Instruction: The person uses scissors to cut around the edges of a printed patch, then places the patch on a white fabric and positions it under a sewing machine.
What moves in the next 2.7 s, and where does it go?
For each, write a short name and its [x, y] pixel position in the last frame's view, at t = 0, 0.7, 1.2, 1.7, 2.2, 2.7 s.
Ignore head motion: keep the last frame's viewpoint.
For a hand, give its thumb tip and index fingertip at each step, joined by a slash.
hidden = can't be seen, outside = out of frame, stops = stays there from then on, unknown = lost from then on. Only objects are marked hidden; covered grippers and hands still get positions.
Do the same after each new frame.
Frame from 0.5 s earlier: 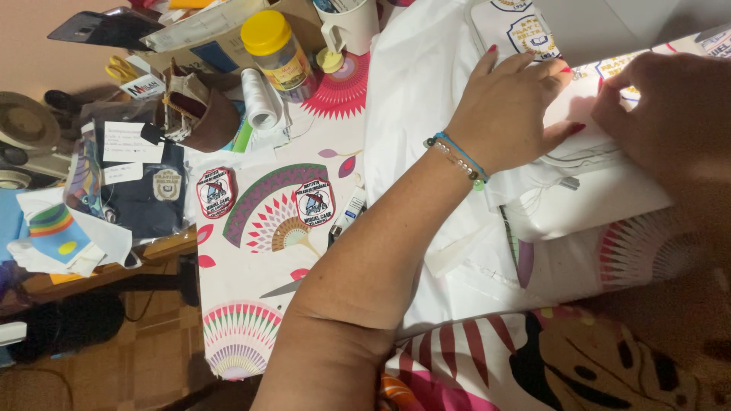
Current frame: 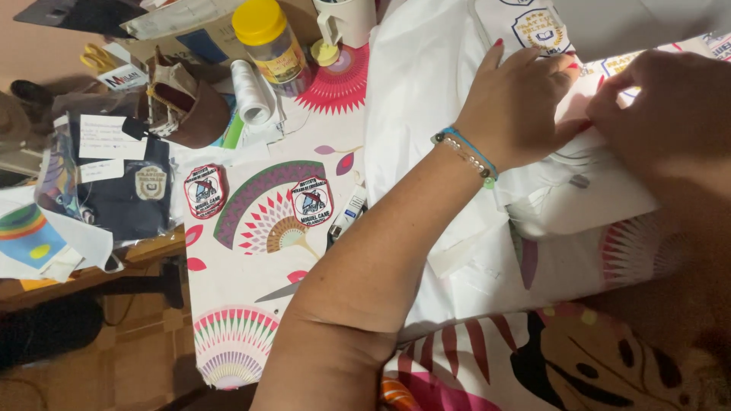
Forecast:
white fabric with embroidered badges: [574, 91] [582, 89] [581, 91] [585, 92] stops
left hand: [593, 117]/[576, 70] [599, 114]/[572, 81] [596, 119]/[577, 72] [592, 127]/[580, 68] [592, 131]/[592, 75] [600, 129]/[598, 75]
right hand: [604, 90]/[609, 120] [620, 84]/[620, 99] [615, 82]/[620, 90] [614, 74]/[611, 85] [623, 65]/[616, 75] [630, 63]/[622, 73]

